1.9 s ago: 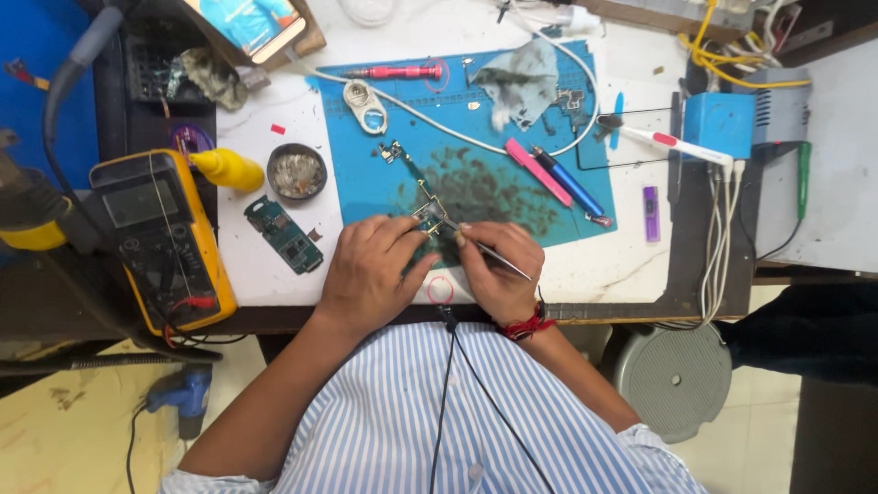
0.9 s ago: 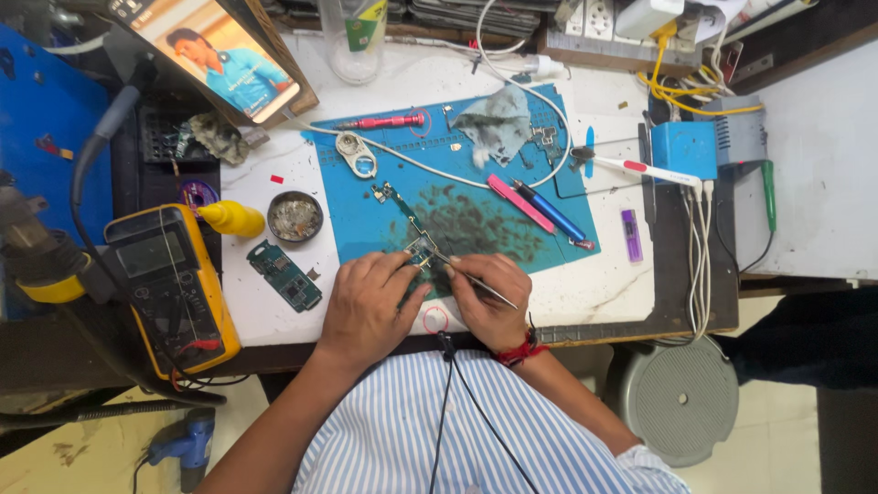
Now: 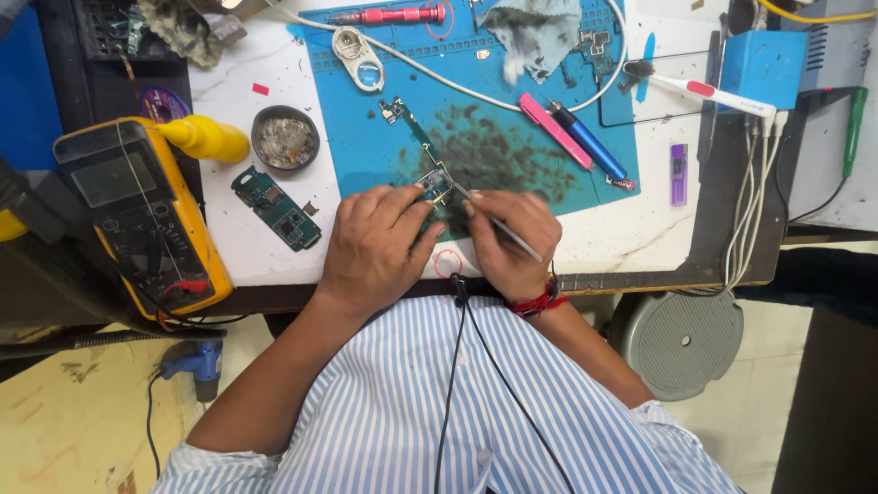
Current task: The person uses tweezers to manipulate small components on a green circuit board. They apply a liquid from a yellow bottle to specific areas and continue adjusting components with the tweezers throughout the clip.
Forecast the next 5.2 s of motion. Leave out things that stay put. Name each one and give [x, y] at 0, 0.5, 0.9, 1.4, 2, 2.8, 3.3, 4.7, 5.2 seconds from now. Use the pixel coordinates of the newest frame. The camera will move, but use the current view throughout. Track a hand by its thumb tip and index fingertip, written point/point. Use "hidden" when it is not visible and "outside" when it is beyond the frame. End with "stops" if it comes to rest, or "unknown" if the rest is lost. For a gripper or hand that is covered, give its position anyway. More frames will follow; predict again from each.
metal tweezers: [495, 222] [489, 225] [491, 231] [492, 227] [489, 223] [490, 232] [482, 234] [481, 237] [475, 239]
right hand: [474, 213]/[476, 202] [467, 212]/[469, 201] [467, 219]/[471, 212] [472, 216]/[476, 209] [470, 210]/[475, 202] [472, 225]/[477, 213] [465, 226]/[462, 213] [467, 226]/[465, 213] [459, 230]/[453, 215]

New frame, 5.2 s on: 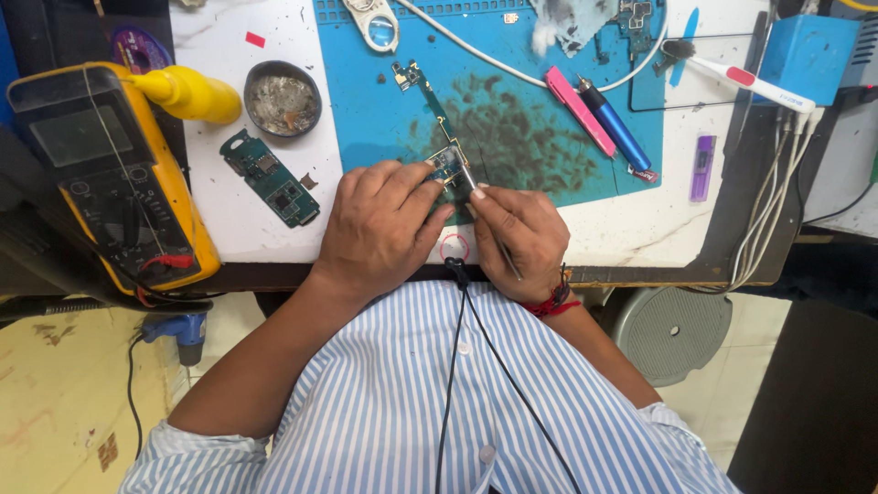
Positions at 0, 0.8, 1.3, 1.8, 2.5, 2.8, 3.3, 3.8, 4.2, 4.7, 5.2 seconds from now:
metal tweezers: [492, 224] [496, 222] [495, 234] [515, 215] [510, 223] [496, 231] stops
yellow squeeze bottle: [189, 95] [189, 95] [189, 95] [189, 95] [189, 95] [189, 95] [189, 95] [189, 95] [202, 127] [356, 158] [381, 163]
left hand: [448, 211]/[438, 180] [451, 213]/[439, 181] [449, 213]/[438, 182] [448, 215]/[437, 184] [449, 215]/[442, 179] [448, 213]/[440, 178] [404, 210]/[392, 192] [305, 144]/[212, 88] [276, 147]/[254, 155] [345, 168]/[373, 136] [381, 170]/[403, 136]
right hand: [474, 213]/[471, 197] [485, 214]/[484, 203] [485, 227]/[485, 216] [496, 206]/[498, 192] [493, 218]/[498, 204] [483, 223]/[485, 212] stops

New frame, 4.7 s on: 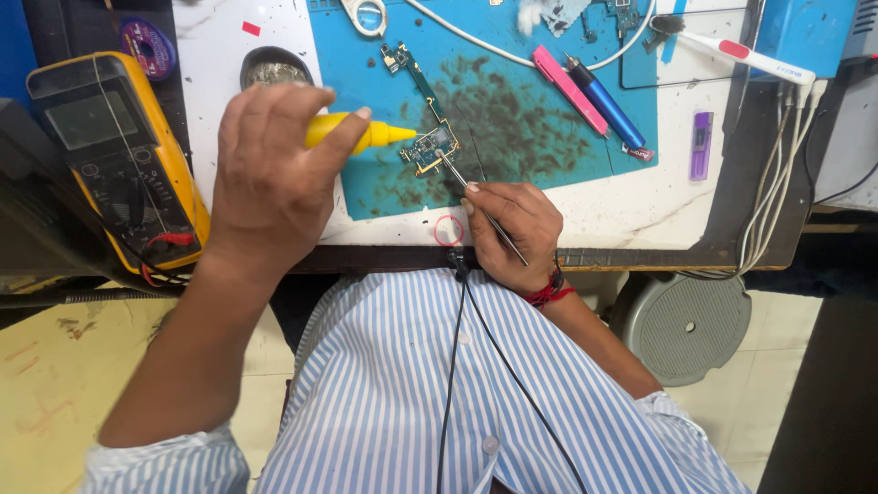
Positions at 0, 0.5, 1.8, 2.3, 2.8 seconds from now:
yellow squeeze bottle: [346, 133] [368, 135] [190, 77] stops
left hand: [335, 143]/[360, 109] [368, 141]/[388, 107] [233, 110]/[140, 61] [416, 191]/[406, 144] [421, 181]/[412, 128]

